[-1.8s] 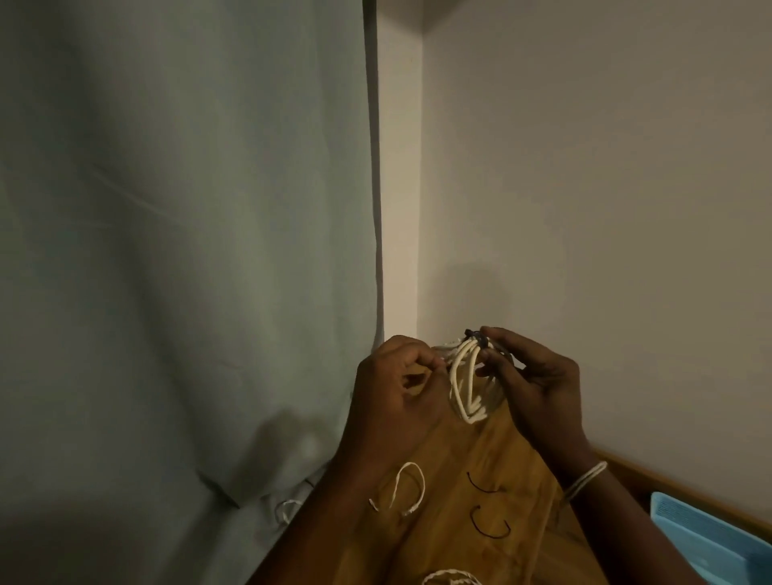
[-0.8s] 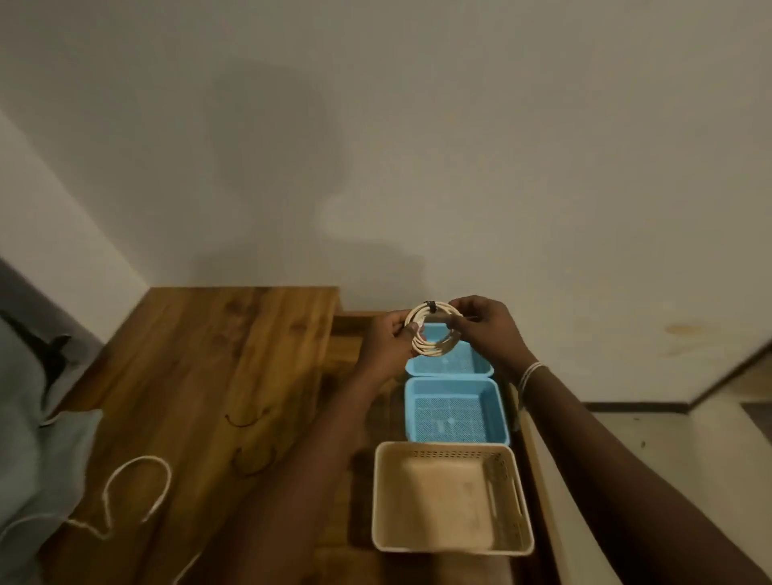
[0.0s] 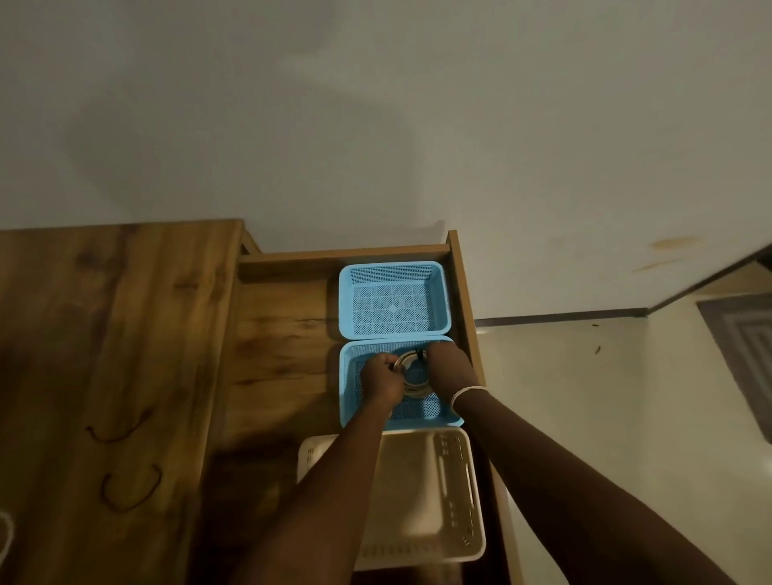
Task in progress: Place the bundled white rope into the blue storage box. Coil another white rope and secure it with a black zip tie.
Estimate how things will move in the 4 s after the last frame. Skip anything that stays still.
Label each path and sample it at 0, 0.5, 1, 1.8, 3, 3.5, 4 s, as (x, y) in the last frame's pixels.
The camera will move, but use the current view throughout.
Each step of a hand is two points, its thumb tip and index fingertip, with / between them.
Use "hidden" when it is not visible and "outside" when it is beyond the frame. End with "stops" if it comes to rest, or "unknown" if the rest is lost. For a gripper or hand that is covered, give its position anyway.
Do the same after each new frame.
white rope bundle with black tie: (414, 373) (410, 374) (398, 403) hidden hidden hidden hidden
white twisted rope: (8, 533) (8, 533) (8, 533) (8, 533) outside outside outside
left hand: (397, 369)/(400, 365) (396, 366)/(402, 368) (189, 394)/(191, 389) outside unknown
right hand: (432, 356)/(428, 356) (424, 369)/(423, 361) (232, 379)/(237, 378) outside outside outside outside

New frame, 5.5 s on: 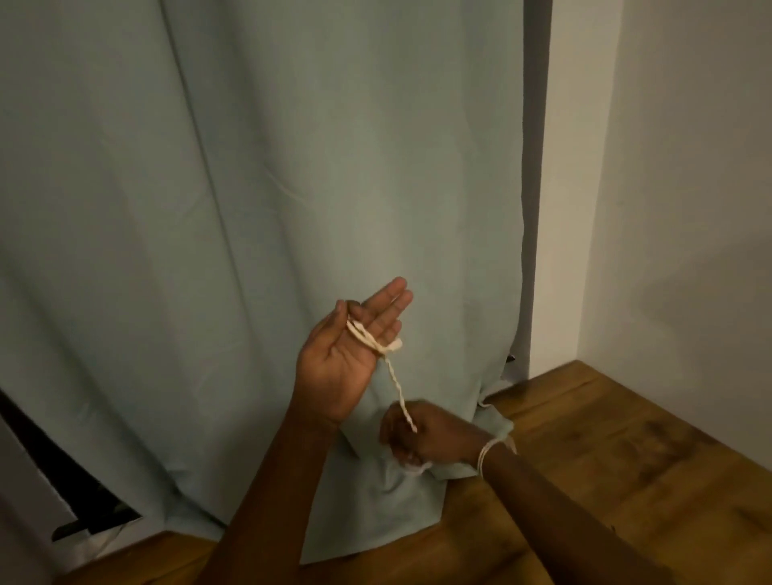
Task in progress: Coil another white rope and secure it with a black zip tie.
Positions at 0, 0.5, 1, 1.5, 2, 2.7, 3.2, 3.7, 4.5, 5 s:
white twisted rope: (384, 356) (399, 380) (350, 373) (358, 359) (339, 362) (314, 354) (336, 339) (330, 344) (356, 367) (374, 369)
left hand: (359, 305)/(379, 318) (391, 385)/(404, 417) (340, 326)/(360, 329) (333, 331)/(339, 351) (362, 367)/(368, 372) (346, 355)/(360, 348) (315, 318)/(327, 328) (359, 355)/(364, 339) (361, 353)/(368, 362) (361, 346)/(367, 367)
right hand: (394, 433)/(390, 439) (402, 372)/(409, 362) (394, 463)/(392, 466) (390, 375)/(389, 366) (386, 366)/(391, 366) (362, 447)/(369, 442) (369, 371)/(383, 341) (381, 361)/(357, 361) (396, 348)/(393, 340) (380, 342)/(382, 334)

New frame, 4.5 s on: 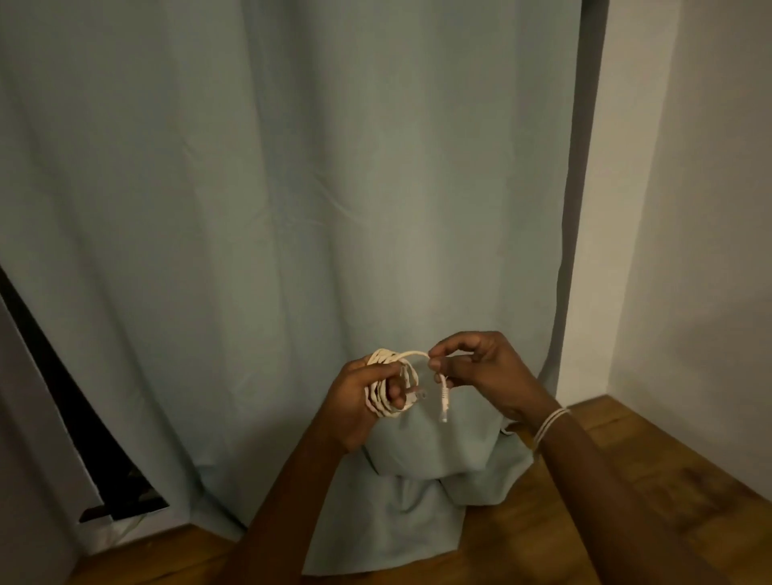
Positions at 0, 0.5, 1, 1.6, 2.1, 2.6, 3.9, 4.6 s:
white twisted rope: (392, 381) (407, 384) (424, 394) (516, 416) (524, 424) (499, 410) (497, 396) (493, 400)
black zip tie: hidden hidden outside hidden hidden (521, 401) (486, 377) (486, 360)
left hand: (401, 367)/(407, 376) (400, 361)/(405, 382) (395, 350)/(429, 376) (501, 382)/(520, 399) (511, 395)/(524, 411) (481, 385)/(496, 402) (477, 380)/(495, 388) (480, 364)/(489, 369)
right hand: (435, 366)/(431, 358) (420, 358)/(421, 351) (426, 374)/(435, 366) (526, 397)/(524, 388) (648, 577)/(649, 576) (532, 409)/(522, 402) (488, 414)/(481, 401) (501, 378)/(503, 364)

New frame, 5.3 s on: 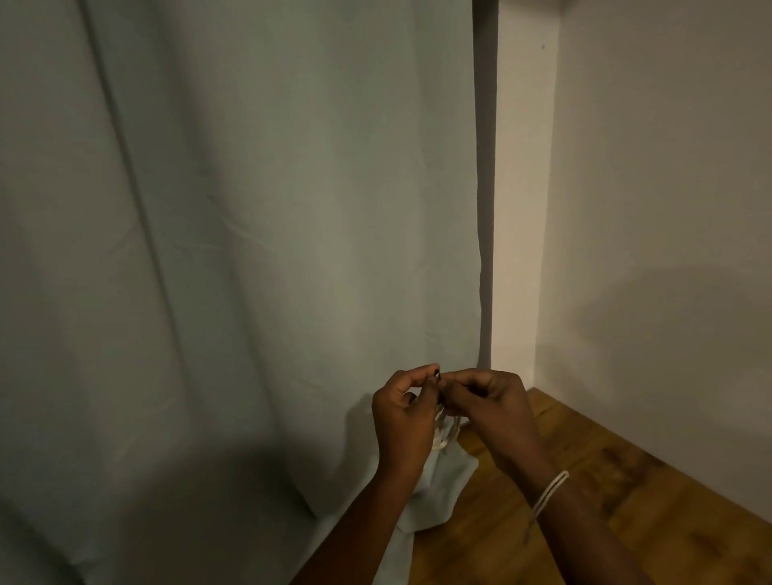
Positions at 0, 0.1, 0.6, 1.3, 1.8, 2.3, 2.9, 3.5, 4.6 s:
white twisted rope: (445, 428) (448, 429) (457, 432) (455, 428) (454, 432) (448, 440) (436, 435) (442, 456) (445, 452)
black zip tie: (438, 379) (442, 379) (450, 379) (449, 373) (446, 381) (445, 393) (445, 395) (445, 414) (442, 416)
left hand: (433, 378)/(434, 365) (436, 379)/(438, 365) (443, 377)/(446, 363) (441, 375)/(443, 363) (441, 385)/(438, 377) (443, 390)/(442, 388) (440, 398)/(442, 400) (444, 421)/(445, 421) (450, 422)/(449, 408)
right hand: (446, 379)/(436, 378) (449, 380)/(440, 378) (457, 378)/(447, 377) (456, 375)/(447, 369) (454, 383)/(448, 378) (452, 389)/(446, 384) (454, 381)/(443, 384) (451, 389)/(440, 404) (455, 400)/(445, 408)

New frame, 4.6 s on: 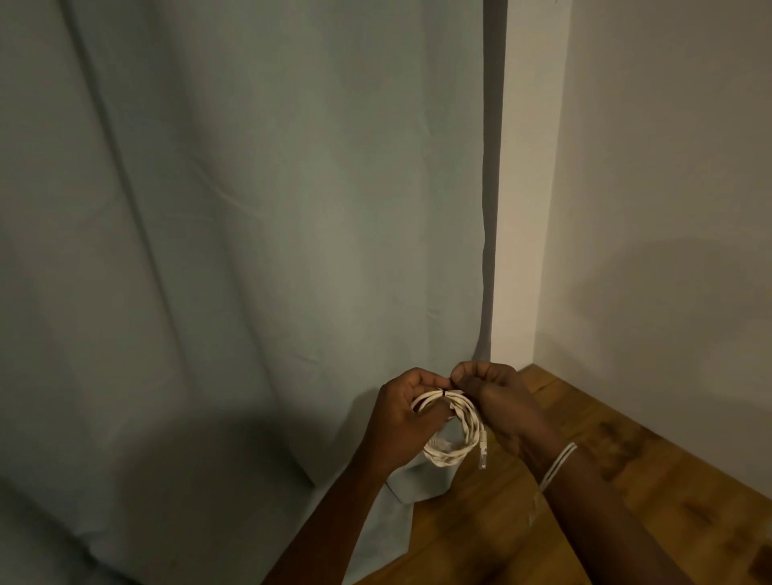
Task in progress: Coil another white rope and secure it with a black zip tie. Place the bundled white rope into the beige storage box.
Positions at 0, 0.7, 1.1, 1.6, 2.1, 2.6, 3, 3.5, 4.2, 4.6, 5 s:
white twisted rope: (448, 428) (444, 425) (447, 426) (436, 417) (436, 420) (445, 431) (446, 437) (453, 440) (481, 486) (635, 573) outside
black zip tie: (444, 392) (442, 393) (441, 394) (425, 386) (434, 392) (443, 401) (447, 406) (449, 408) (487, 445) (620, 519) hidden
left hand: (453, 399)/(451, 385) (453, 400)/(450, 385) (454, 398)/(449, 396) (431, 391)/(439, 385) (434, 397)/(443, 386) (446, 407)/(454, 384) (456, 409)/(460, 406) (459, 424)/(460, 397) (491, 448)/(500, 432) (634, 534)/(623, 521) outside
right hand: (458, 376)/(447, 385) (448, 378)/(437, 387) (450, 399)/(437, 397) (452, 377)/(449, 377) (440, 432)/(439, 410) (460, 397)/(454, 396) (454, 397)/(454, 404) (454, 392)/(449, 397) (501, 431)/(481, 436) (664, 564)/(649, 560) outside

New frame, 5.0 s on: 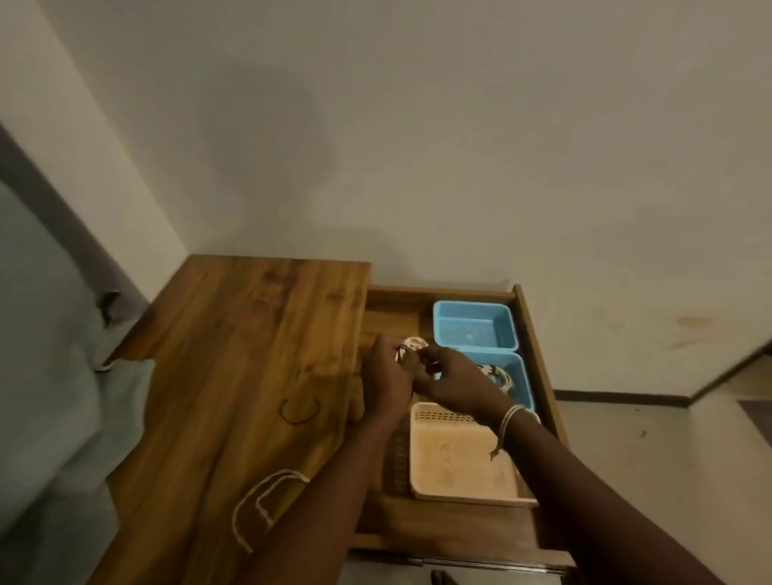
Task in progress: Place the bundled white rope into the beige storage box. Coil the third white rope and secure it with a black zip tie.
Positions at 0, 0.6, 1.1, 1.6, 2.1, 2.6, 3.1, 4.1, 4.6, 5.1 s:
white twisted rope: (414, 352) (493, 438) (504, 429) (504, 419) (502, 420) (512, 435) hidden hidden hidden hidden
white twisted rope: (265, 503) (265, 503) (265, 503) (265, 503) (265, 503) (265, 503) (265, 503) outside outside outside
left hand: (411, 349)/(404, 345) (478, 438)/(475, 439) (490, 439)/(489, 440) (496, 429)/(504, 434) (495, 433)/(501, 431) (439, 367)/(442, 364) (110, 524)/(97, 519) outside outside unknown
right hand: (410, 369)/(406, 364) (495, 454)/(495, 439) (514, 429)/(511, 428) (507, 434)/(503, 427) (513, 468)/(507, 446) (483, 385)/(487, 386) (202, 532)/(188, 506) outside outside outside

